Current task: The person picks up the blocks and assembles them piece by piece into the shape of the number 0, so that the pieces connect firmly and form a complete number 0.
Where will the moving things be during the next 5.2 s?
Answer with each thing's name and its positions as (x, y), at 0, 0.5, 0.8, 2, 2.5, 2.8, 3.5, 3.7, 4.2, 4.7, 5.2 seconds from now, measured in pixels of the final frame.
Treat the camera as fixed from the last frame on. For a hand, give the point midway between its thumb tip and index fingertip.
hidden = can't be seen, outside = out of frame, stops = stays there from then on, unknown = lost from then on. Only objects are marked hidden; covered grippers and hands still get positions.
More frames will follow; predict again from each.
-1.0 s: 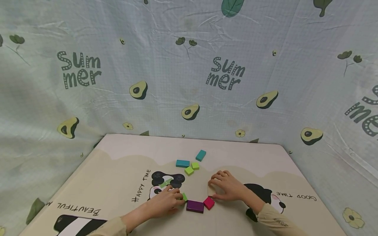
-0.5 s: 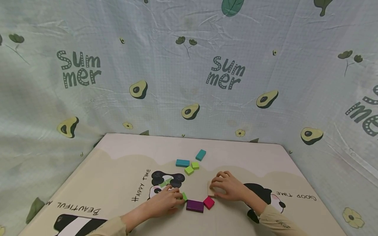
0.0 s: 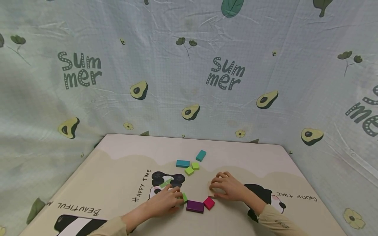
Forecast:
left hand: (179, 207) (180, 203) (181, 196) (183, 167) (183, 167) (183, 168) (182, 166) (180, 166) (177, 167) (176, 167) (179, 169)

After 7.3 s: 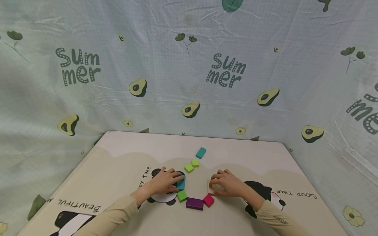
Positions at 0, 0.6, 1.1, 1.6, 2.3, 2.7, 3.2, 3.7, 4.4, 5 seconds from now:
lime green square block: (196, 163) (196, 163) (196, 163) (196, 163) (196, 163) (196, 163) (196, 164) (198, 166) (201, 169) (206, 172)
right hand: (209, 190) (209, 189) (208, 189) (206, 183) (201, 173) (197, 167) (194, 166) (195, 168) (198, 171) (203, 173)

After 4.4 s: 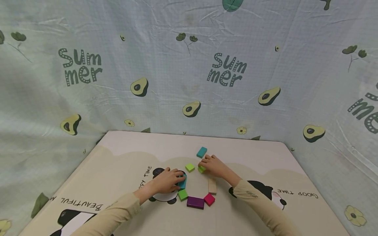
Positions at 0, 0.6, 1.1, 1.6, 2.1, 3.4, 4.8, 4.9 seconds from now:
lime green square block: (202, 168) (207, 171) (210, 173) stops
right hand: (199, 170) (204, 173) (207, 174) (207, 175) (207, 174) (208, 178) stops

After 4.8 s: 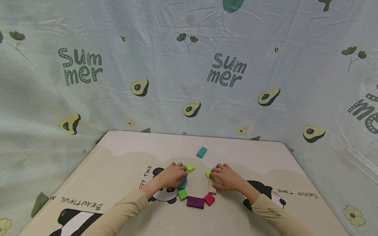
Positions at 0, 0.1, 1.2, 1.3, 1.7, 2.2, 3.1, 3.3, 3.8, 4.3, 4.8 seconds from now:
left hand: (183, 177) (185, 175) (189, 168) (189, 168) (189, 168) (187, 169) (184, 171) stops

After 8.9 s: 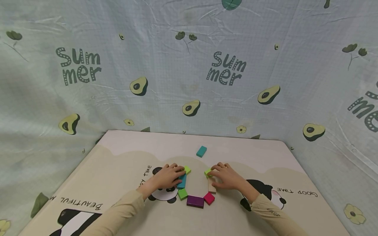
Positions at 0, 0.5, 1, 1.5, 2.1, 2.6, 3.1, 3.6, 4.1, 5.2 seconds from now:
teal rectangular block: (201, 151) (201, 151) (201, 151) (201, 151) (201, 152) (201, 153) (203, 155) (205, 159) (202, 163) (198, 167)
right hand: (207, 180) (206, 175) (206, 162) (203, 155) (199, 152) (199, 152) (201, 156) (202, 160) (200, 163) (195, 168)

